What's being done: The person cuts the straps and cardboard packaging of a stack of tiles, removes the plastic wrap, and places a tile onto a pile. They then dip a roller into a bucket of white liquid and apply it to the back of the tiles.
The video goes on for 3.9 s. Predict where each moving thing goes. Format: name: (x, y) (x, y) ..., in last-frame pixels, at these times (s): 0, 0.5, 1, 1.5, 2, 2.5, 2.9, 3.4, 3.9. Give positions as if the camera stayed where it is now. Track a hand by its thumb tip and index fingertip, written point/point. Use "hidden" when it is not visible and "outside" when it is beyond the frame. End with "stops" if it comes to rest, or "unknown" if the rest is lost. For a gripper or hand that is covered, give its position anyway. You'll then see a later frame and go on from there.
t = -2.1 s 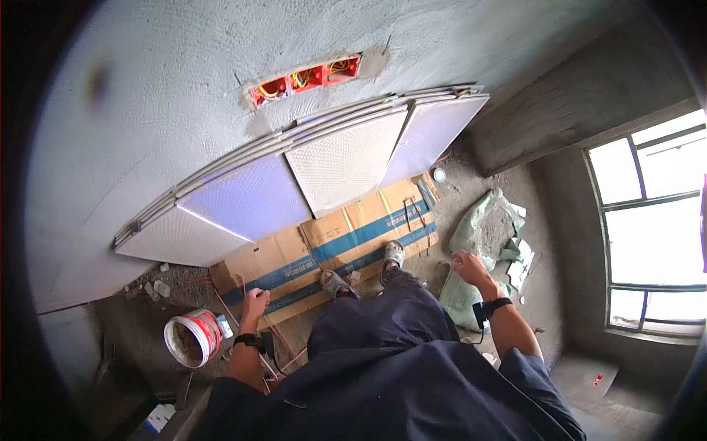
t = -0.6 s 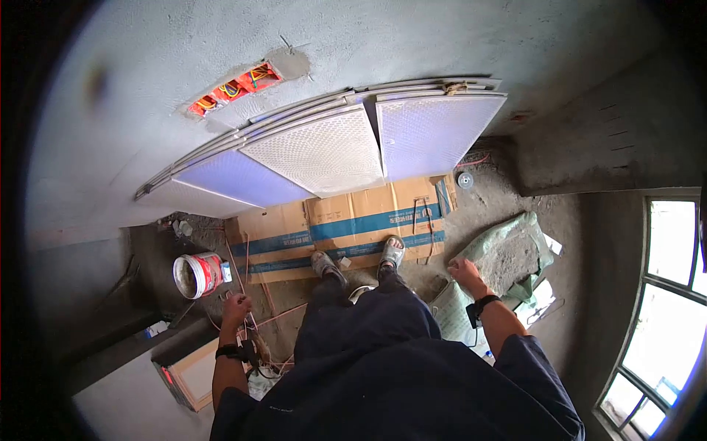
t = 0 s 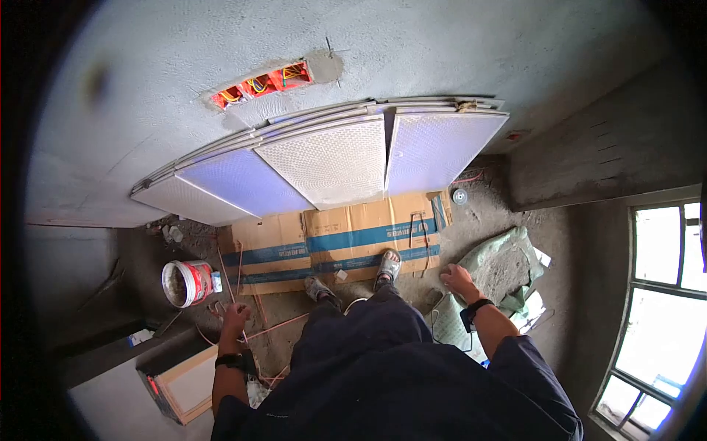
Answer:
red utility knife: (154, 386) (154, 386) (154, 386) (154, 386) (154, 386) (154, 386) (156, 391) (168, 390) (177, 388)
left hand: (249, 309)/(247, 309) (231, 318)/(232, 322) (227, 358)/(226, 363) (221, 415)/(222, 417) (180, 402)/(179, 402) (175, 398)/(169, 397) (175, 397)/(171, 395) (174, 402)/(174, 402) (176, 402)/(176, 402)
right hand: (443, 276)/(445, 271) (378, 296)/(384, 288) (344, 280)/(348, 270) (285, 274)/(287, 265) (258, 337)/(257, 329) (174, 365)/(174, 359) (153, 391)/(149, 392) (164, 399)/(164, 394) (173, 396)/(175, 391)

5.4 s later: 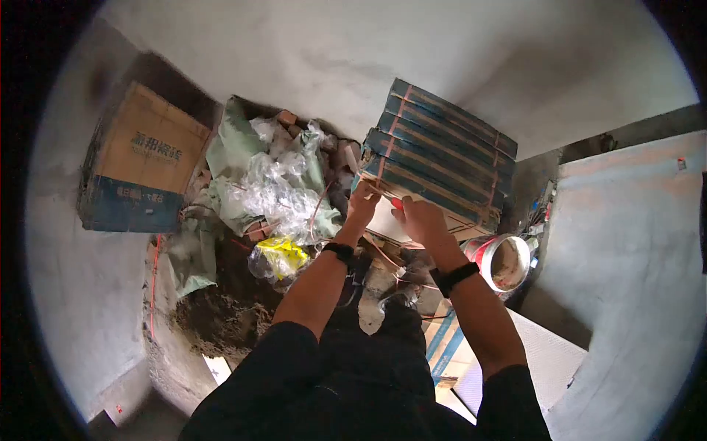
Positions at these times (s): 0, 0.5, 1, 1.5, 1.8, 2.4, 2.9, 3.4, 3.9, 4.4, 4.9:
red utility knife: (395, 203) (390, 189) (448, 242) (501, 294) (514, 275) (481, 227) (499, 305) (409, 267) (393, 259) stops
left hand: (380, 193)/(375, 188) (376, 192)/(371, 191) (360, 212)/(353, 208) (448, 244)/(449, 223) (471, 240)/(467, 228) (472, 239)/(468, 236) (347, 262)/(347, 260) (375, 243)/(374, 240) (371, 241)/(373, 233) stops
right hand: (395, 213)/(407, 208) (395, 198)/(400, 201) (413, 211)/(419, 211) (499, 300)/(502, 293) (516, 282)/(518, 273) (495, 240)/(499, 241) (498, 309)/(497, 304) (409, 271)/(412, 269) (391, 262)/(394, 260) stops

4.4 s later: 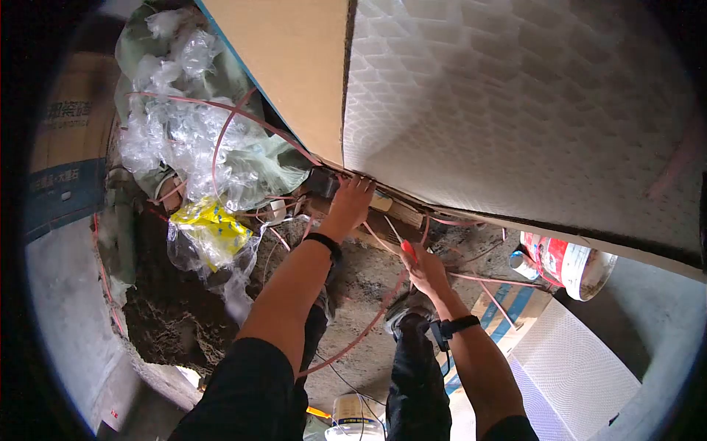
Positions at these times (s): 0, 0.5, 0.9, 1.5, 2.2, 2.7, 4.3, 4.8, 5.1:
red utility knife: (405, 246) (405, 240) (402, 233) (405, 225) (403, 261) (558, 380) hidden hidden hidden
blue and brown cardboard tile box: (293, 66) (293, 66) (293, 66) (293, 66) (293, 66) (293, 66) (470, 81) (490, 72) (493, 71)
stack of tiles: (492, 110) (492, 110) (492, 110) (492, 110) (492, 110) (492, 110) (492, 110) (492, 110) (466, 158)
left hand: (364, 199)/(371, 181) (367, 200)/(375, 182) (365, 201)/(372, 184) (374, 202)/(376, 187) (377, 198)/(375, 198) (261, 267)/(255, 211) unknown
right hand: (402, 255)/(407, 247) (401, 246)/(407, 245) (397, 241)/(403, 240) (397, 235)/(403, 226) (392, 233)/(396, 229) (582, 433)/(595, 394) (638, 247)/(632, 227) unknown

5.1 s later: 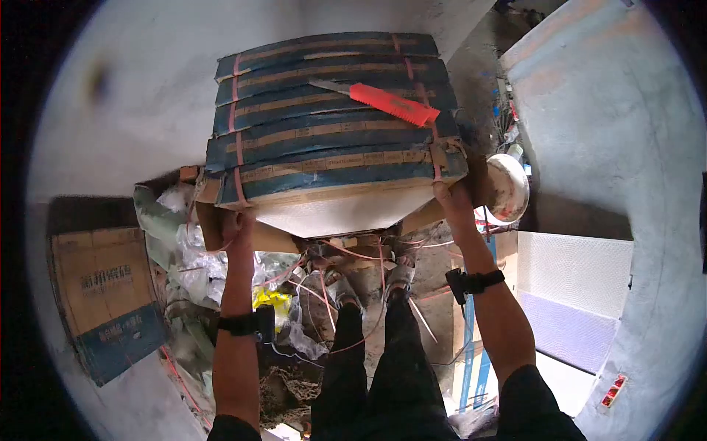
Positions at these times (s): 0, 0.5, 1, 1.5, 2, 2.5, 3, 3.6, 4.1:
blue and brown cardboard tile box: (337, 176) (341, 175) (339, 179) (350, 237) (358, 245) (344, 201) (347, 209) (530, 228) (530, 248)
stack of tiles: (342, 215) (344, 215) (342, 217) (350, 259) (352, 264) (354, 268) (358, 279) (354, 257) (350, 222)
black corner protector: hidden hidden hidden hidden hidden (250, 279) (252, 293) (242, 271) (230, 235)
left hand: (249, 215)/(241, 199) (248, 216)/(241, 197) (272, 227)/(252, 209) (258, 264)/(242, 236) (250, 268)/(238, 247) (273, 294)/(251, 251) (254, 301)/(250, 268) (260, 287)/(249, 244) (250, 248)/(235, 221)
right hand: (434, 185)/(442, 164) (428, 185)/(440, 164) (422, 200)/(435, 174) (437, 239)/(449, 208) (468, 225)/(499, 190) (458, 198)/(443, 161) (467, 199)/(462, 187) (613, 254)/(608, 255) (596, 294)/(599, 296)

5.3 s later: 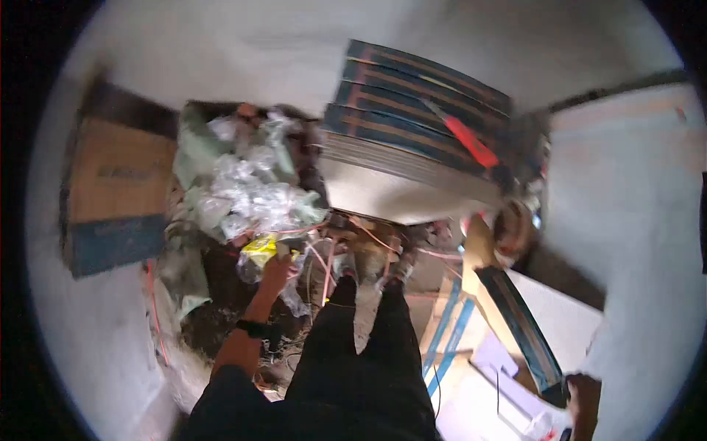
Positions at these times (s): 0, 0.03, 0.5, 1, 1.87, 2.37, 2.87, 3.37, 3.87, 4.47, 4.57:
blue and brown cardboard tile box: (515, 315) (511, 322) (449, 334) (256, 85) (229, 183) stops
black corner protector: (283, 249) (283, 251) (294, 270) (188, 296) (241, 173) stops
clear plastic wrap: hidden hidden hidden hidden hidden hidden hidden (387, 177) (390, 211) (339, 219) (314, 207)
single square tile: hidden hidden hidden hidden hidden hidden hidden hidden (414, 239) (405, 257) (404, 256)
left hand: (291, 257)/(293, 261) (290, 258)/(293, 263) (298, 298)/(294, 292) (188, 310)/(193, 310) (293, 164)/(293, 166) (340, 153)/(328, 152) (324, 159)/(319, 150) (336, 171)/(324, 160) (328, 218)/(311, 196) (282, 199)/(286, 194) (263, 190)/(263, 189)
right hand: (568, 397)/(570, 387) (567, 398)/(569, 389) (543, 389)/(545, 374) (328, 130)/(307, 92) (462, 363)/(468, 354) (473, 362)/(480, 349) (468, 326)/(475, 311) (469, 304)/(477, 287) (461, 268)/(475, 249) (457, 286)/(464, 274) (455, 289)/(464, 275)

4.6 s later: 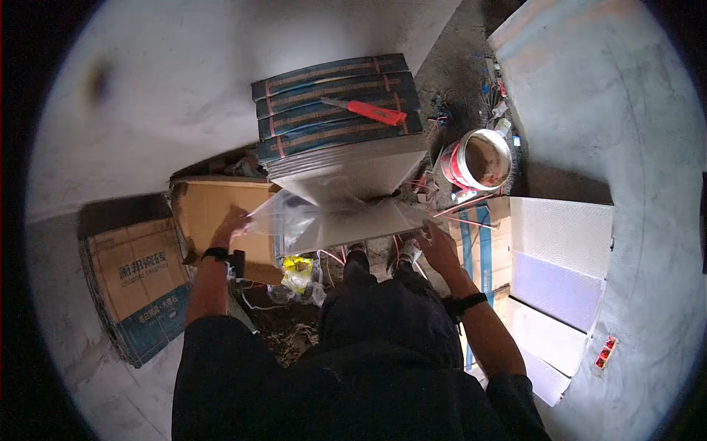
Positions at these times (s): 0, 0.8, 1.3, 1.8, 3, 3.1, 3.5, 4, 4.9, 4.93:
clear plastic wrap: (293, 218) (161, 269) (190, 231) (194, 230) (251, 216) (250, 221) (309, 253) (318, 237) outside outside
single square tile: (359, 228) (358, 227) (359, 227) (358, 226) (353, 197) (350, 192) (352, 184) stops
left hand: (249, 224)/(249, 223) (166, 280)/(172, 279) (195, 253)/(196, 244) (200, 227)/(196, 218) (243, 229)/(245, 216) (246, 232)/(244, 218) (323, 277)/(326, 251) (253, 248)/(257, 216) (158, 317)/(158, 298) (159, 318)/(159, 301)
right hand: (419, 238)/(425, 222) (421, 243)/(425, 228) (421, 241)/(425, 225) (420, 238)/(425, 223) (412, 197)/(417, 177) (410, 192)/(415, 170) (315, 253)/(316, 229) (374, 208)/(373, 214) outside outside

